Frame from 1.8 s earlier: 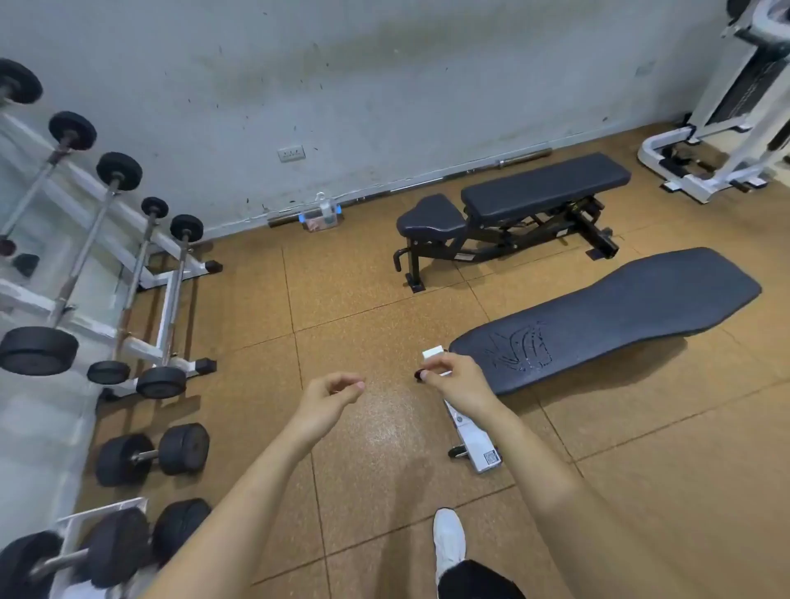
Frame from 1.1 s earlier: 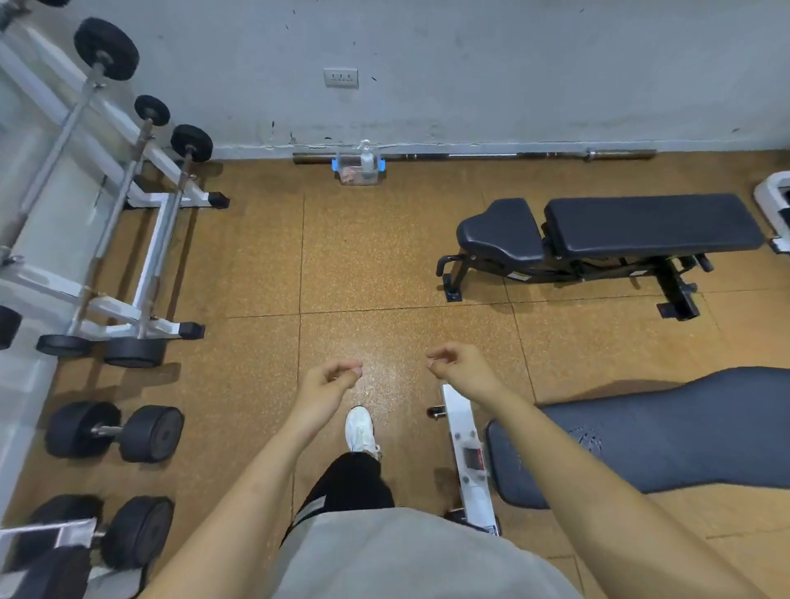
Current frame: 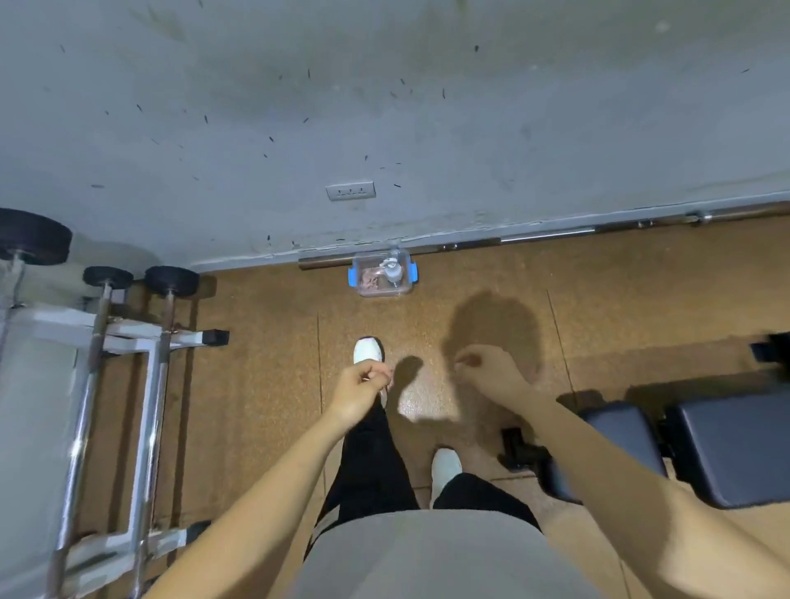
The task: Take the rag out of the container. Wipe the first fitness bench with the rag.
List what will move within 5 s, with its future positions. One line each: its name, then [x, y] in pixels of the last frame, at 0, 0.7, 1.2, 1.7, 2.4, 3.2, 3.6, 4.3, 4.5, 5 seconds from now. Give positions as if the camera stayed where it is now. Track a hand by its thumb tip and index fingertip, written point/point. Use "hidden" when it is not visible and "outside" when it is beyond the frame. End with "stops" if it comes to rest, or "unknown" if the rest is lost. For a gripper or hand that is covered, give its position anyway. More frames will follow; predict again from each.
pink and white striped rag: [369, 279] [369, 279] [374, 286] [379, 284] [411, 282] [536, 421] [591, 470] [648, 486] [635, 467] [635, 489]
left hand: [382, 382]/[392, 381] [368, 274]/[370, 277] [373, 281]/[372, 274] [372, 279]/[372, 278] [409, 272]/[402, 275] [528, 400]/[545, 386] [570, 453]/[583, 441] [605, 428]/[626, 418] [604, 425]/[625, 419] [595, 421]/[616, 410]
right hand: [458, 368]/[456, 361] [391, 266]/[396, 261] [393, 266]/[393, 263] [392, 267]/[391, 260] [414, 285]/[414, 283] [561, 437]/[571, 437] [584, 497]/[612, 504] [641, 481]/[671, 492] [624, 445]/[649, 447] [622, 470]/[652, 478]

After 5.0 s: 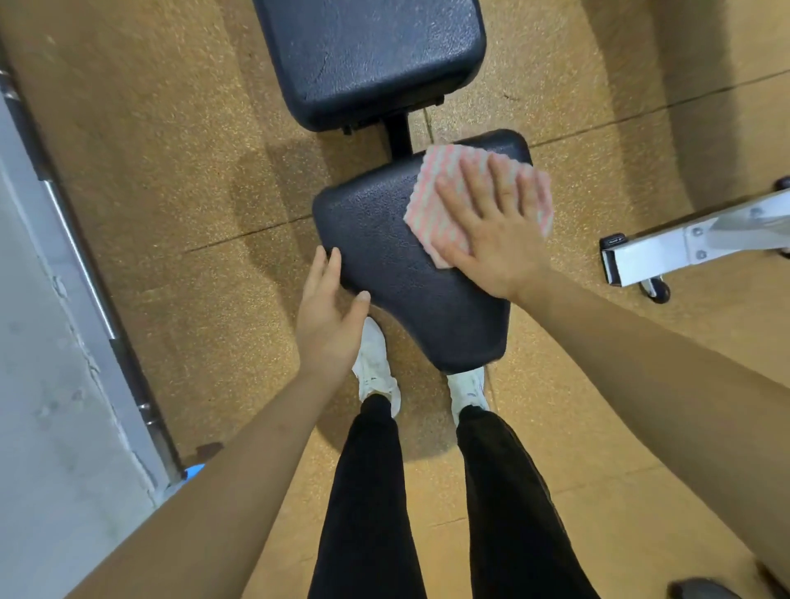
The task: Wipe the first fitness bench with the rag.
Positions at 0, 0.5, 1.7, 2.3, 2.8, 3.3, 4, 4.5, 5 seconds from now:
pink and white striped rag: [469, 200] [450, 297] [370, 198] [478, 149] [497, 279] [485, 336] [453, 344] [432, 329] [376, 289]
left hand: [363, 292]/[334, 246] [372, 293]/[349, 248] [373, 291]/[344, 252] [394, 300]/[376, 248] [398, 297]/[376, 245] [454, 347]/[449, 311] [418, 344]/[413, 338] [454, 327]/[417, 326] [389, 272]/[362, 277]
right hand: [443, 237]/[449, 180] [422, 343]/[437, 291] [350, 220]/[350, 177] [463, 155]/[482, 131] [470, 293]/[526, 256] [497, 344]/[508, 314] [488, 362]/[485, 334] [494, 353]/[482, 320] [468, 336]/[466, 273]

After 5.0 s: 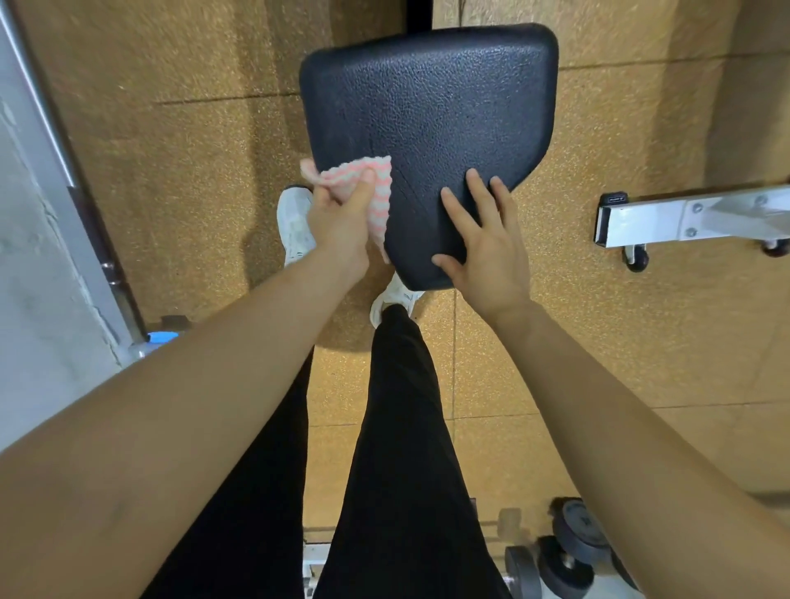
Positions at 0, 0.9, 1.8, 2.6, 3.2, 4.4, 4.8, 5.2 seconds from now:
pink and white striped rag: [358, 188] [481, 46] outside outside outside outside outside outside
left hand: [374, 170]/[346, 172] [476, 75]/[512, 34] outside outside outside outside outside outside
right hand: [441, 256]/[454, 190] [436, 257]/[453, 193] outside outside outside outside outside outside

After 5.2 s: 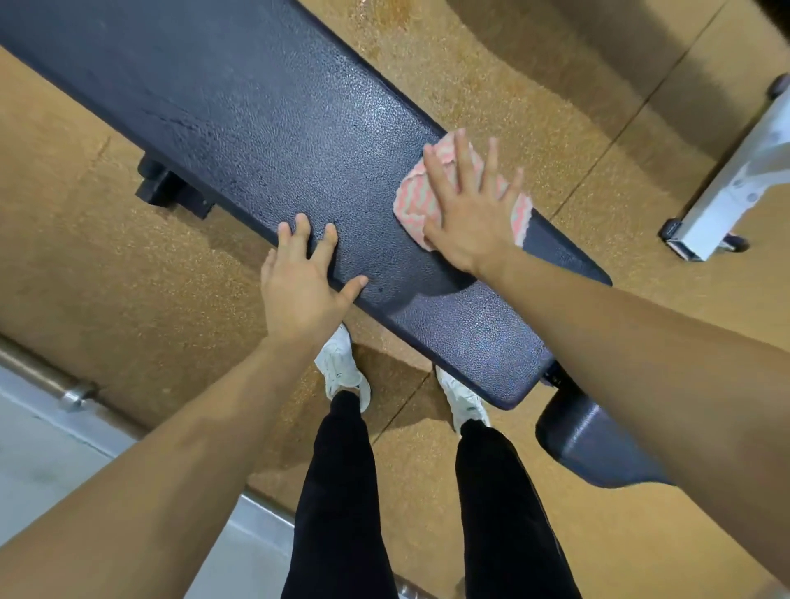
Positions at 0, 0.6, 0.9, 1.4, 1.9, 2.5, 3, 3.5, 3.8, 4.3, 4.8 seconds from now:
pink and white striped rag: [451, 195] [401, 241] [405, 171] [336, 199] [357, 110] [294, 147] [288, 85] [243, 145] [260, 88] [169, 86] outside
left hand: [362, 276]/[326, 226] [275, 225]/[269, 191] [253, 161]/[201, 110] [251, 170]/[208, 117] [249, 164]/[208, 115] [206, 182]/[198, 140] [163, 116]/[127, 72] [156, 124]/[132, 77] [153, 123]/[131, 77] [54, 71]/[30, 35] [48, 47]/outside
right hand: [425, 212]/[433, 147] [358, 291]/[358, 233] [346, 181]/[387, 112] [293, 278]/[284, 223] [316, 91]/[325, 33] [255, 215]/[244, 154] [248, 78]/[267, 17] [209, 204]/[195, 148] [213, 104]/[230, 34] [132, 144]/[116, 75] outside

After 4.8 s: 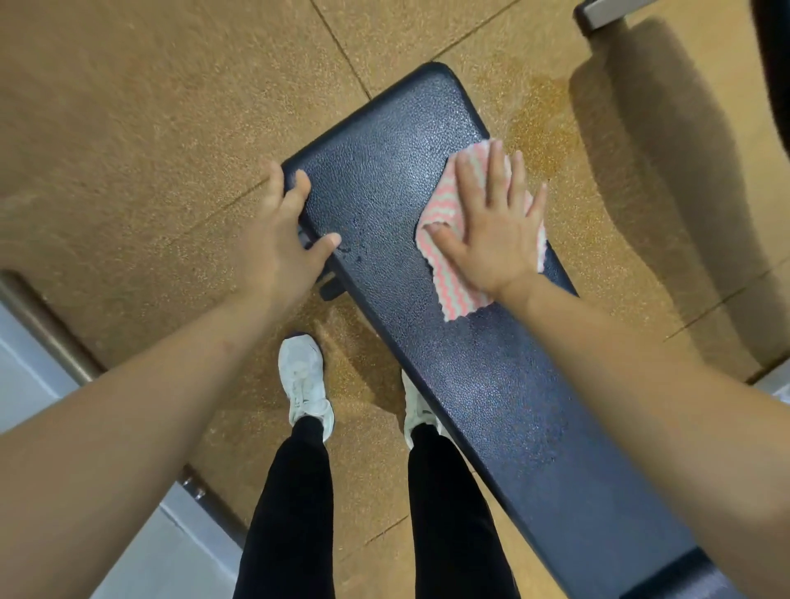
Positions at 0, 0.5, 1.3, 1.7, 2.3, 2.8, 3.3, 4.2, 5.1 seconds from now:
pink and white striped rag: [469, 226] [368, 222] [372, 172] [325, 207] [378, 146] [437, 118] [482, 191] [597, 404] [630, 435]
left hand: [337, 233]/[300, 165] [297, 222]/[304, 171] [291, 228]/[289, 171] [244, 240]/[251, 209] [375, 161]/[370, 94] [453, 109]/[463, 66] [526, 197]/[494, 191] [640, 418]/[643, 395] [578, 391]/[588, 341]
right hand: [431, 217]/[467, 156] [318, 254]/[330, 184] [327, 170]/[344, 122] [270, 193]/[289, 165] [446, 218]/[491, 172] [444, 243]/[498, 185] [509, 270]/[550, 259] [612, 452]/[627, 439] [637, 434]/[641, 400]

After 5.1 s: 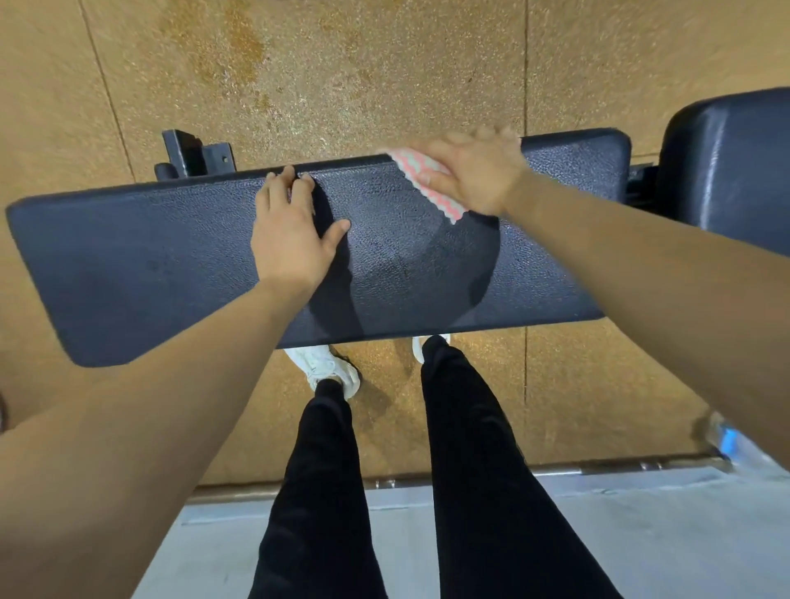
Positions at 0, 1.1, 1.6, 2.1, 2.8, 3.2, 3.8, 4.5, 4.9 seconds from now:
pink and white striped rag: [432, 180] [598, 264] [517, 321] [465, 334] [428, 324] [345, 332] [220, 340] [72, 330] [52, 303]
left hand: [344, 220]/[303, 183] [368, 256]/[312, 186] [377, 329]/[386, 274] [452, 356]/[448, 357] [416, 306]/[433, 313] [312, 311]/[330, 320] [185, 320]/[205, 343] [83, 327]/[61, 320] [120, 329]/[115, 301]
right hand: [419, 180]/[414, 143] [575, 276]/[620, 254] [491, 307]/[488, 314] [477, 323]/[462, 325] [474, 342]/[461, 305] [445, 345]/[434, 300] [285, 360]/[271, 322] [231, 353]/[200, 314] [224, 355]/[193, 314]

